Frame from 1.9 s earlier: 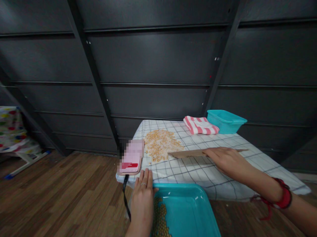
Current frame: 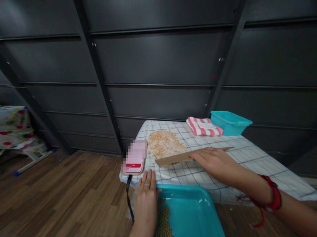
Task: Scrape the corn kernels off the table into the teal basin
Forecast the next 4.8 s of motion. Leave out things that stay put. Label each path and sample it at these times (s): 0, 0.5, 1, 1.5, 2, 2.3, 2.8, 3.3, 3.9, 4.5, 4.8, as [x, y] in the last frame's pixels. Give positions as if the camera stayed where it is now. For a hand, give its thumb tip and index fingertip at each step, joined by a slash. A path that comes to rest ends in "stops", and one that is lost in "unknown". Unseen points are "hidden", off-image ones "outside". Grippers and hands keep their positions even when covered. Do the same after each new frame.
brown cardboard strip: [192, 156] [195, 156] [200, 158] [201, 163] [199, 160] [199, 158] [203, 162] [202, 162] [202, 162] [209, 164] [211, 173]
right hand: [202, 157]/[192, 159] [207, 157]/[195, 159] [213, 158]/[199, 161] [217, 162]/[202, 166] [212, 159]/[199, 162] [216, 157]/[201, 160] [221, 159]/[204, 163] [219, 160]/[203, 164] [219, 160]/[203, 164] [227, 163]/[210, 167] [225, 177]/[206, 177]

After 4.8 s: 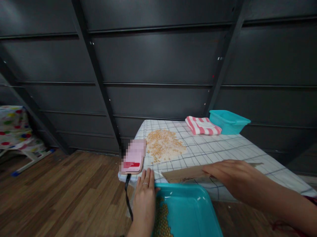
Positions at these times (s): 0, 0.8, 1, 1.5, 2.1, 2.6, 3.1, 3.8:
brown cardboard strip: [208, 172] [209, 164] [205, 171] [200, 161] [202, 159] [200, 164] [199, 162] [200, 166]
right hand: [222, 175]/[204, 175] [227, 167]/[206, 170] [219, 173]/[203, 177] [214, 163]/[201, 165] [215, 157]/[202, 161] [216, 162]/[201, 166] [213, 162]/[199, 165] [213, 167]/[199, 170]

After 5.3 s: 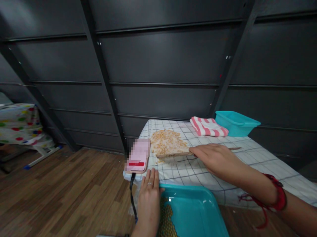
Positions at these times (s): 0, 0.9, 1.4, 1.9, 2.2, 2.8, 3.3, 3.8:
brown cardboard strip: [196, 152] [190, 152] [191, 152] [196, 161] [199, 159] [202, 165] [203, 167] [204, 169]
right hand: [203, 153]/[192, 154] [196, 152]/[186, 155] [195, 153]/[186, 155] [209, 160]/[197, 164] [212, 159]/[199, 163] [216, 163]/[203, 168] [218, 165]/[204, 171] [220, 166]/[205, 173]

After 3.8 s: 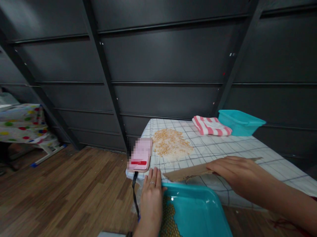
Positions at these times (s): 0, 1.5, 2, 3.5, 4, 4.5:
brown cardboard strip: [208, 169] [208, 163] [207, 156] [189, 136] [193, 141] [198, 147]
right hand: [224, 166]/[208, 173] [218, 165]/[205, 167] [216, 158]/[205, 159] [191, 136]/[186, 138] [201, 140]/[193, 143] [205, 147]/[197, 151]

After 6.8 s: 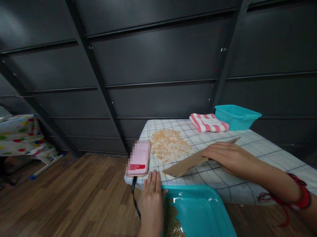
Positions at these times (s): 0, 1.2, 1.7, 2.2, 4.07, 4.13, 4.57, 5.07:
brown cardboard strip: [200, 158] [207, 164] [210, 164] [231, 164] hidden hidden [236, 174] [237, 191]
right hand: [214, 153]/[203, 158] [227, 158]/[211, 165] [229, 161]/[214, 169] [248, 160]/[225, 163] unknown

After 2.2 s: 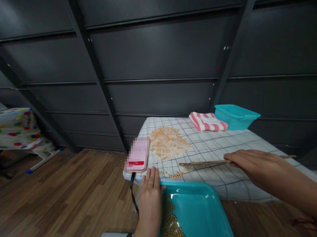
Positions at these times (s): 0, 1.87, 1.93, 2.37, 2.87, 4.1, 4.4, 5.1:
brown cardboard strip: [230, 162] hidden hidden [235, 173] [236, 188] [218, 177] [214, 174] [208, 165]

